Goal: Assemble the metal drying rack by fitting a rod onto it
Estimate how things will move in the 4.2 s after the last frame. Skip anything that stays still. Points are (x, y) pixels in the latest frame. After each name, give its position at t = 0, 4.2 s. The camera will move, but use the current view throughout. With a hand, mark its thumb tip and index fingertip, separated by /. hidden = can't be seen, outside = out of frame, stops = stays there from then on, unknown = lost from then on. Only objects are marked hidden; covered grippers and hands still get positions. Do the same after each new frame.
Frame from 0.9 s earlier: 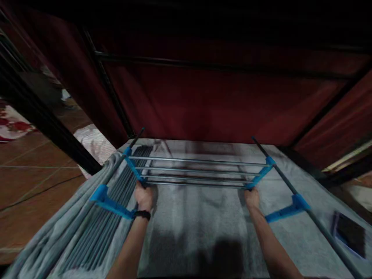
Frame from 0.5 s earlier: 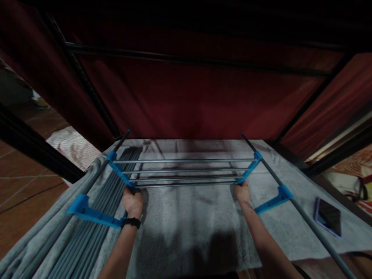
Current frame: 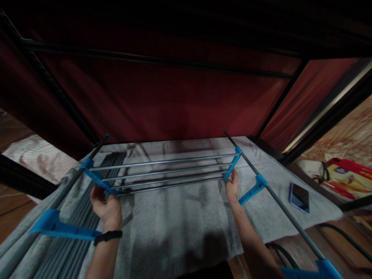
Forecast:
left hand: (115, 193)/(101, 187) (120, 200)/(115, 197)
right hand: (227, 179)/(232, 170) (225, 186)/(226, 178)

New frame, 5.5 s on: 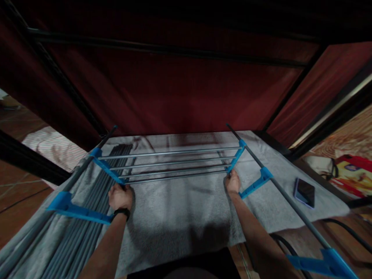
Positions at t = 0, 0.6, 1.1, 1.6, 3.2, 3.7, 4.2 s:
metal drying rack with blue brackets: (180, 170) (180, 170) (181, 169) (182, 168) (183, 162) stops

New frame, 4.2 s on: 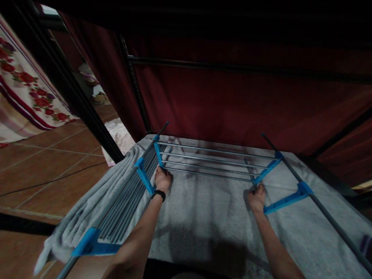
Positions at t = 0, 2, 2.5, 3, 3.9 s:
gray metal rod: hidden hidden hidden (169, 87) (227, 183)
right hand: (251, 192)/(260, 184) (234, 211)/(233, 201) stops

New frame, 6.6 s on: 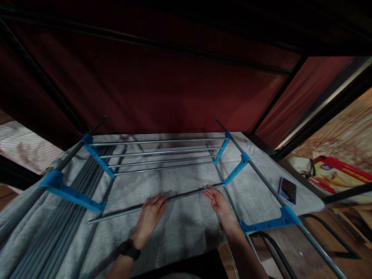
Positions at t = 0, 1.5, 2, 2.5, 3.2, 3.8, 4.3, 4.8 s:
gray metal rod: (167, 200) (167, 196) (167, 195) (174, 195) stops
left hand: (166, 203)/(168, 201) (166, 198)/(170, 196) (167, 198)/(170, 196) (167, 202)/(171, 196) (104, 224)/(100, 214) (95, 225)/(99, 213) (97, 225)/(100, 213) unknown

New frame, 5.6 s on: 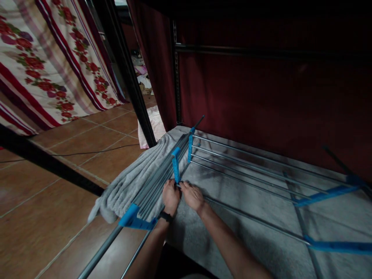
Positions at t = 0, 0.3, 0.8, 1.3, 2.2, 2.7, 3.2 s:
gray metal rod: (232, 209) (233, 209) (234, 208) (234, 209) (235, 207) (228, 202) (228, 202)
left hand: (175, 187)/(178, 184) (175, 187)/(178, 183) (176, 186)/(178, 185) (176, 186)/(178, 186) (176, 187)/(178, 185) (180, 184)/(177, 185) (181, 182)/(179, 184)
right hand: (183, 189)/(178, 185) (185, 189)/(178, 185) (184, 187)/(179, 184) (184, 188)/(179, 184) (184, 187)/(180, 183) (281, 246)/(283, 233) (314, 258)/(320, 242)

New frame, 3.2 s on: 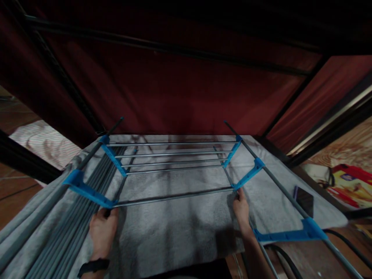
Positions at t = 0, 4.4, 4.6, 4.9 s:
left hand: (115, 208)/(114, 211) (127, 175)/(126, 172) (131, 179)/(124, 174) (157, 197)/(161, 193)
right hand: (237, 199)/(238, 187) (195, 201)/(189, 191) (208, 209)/(203, 198) (210, 208)/(207, 197)

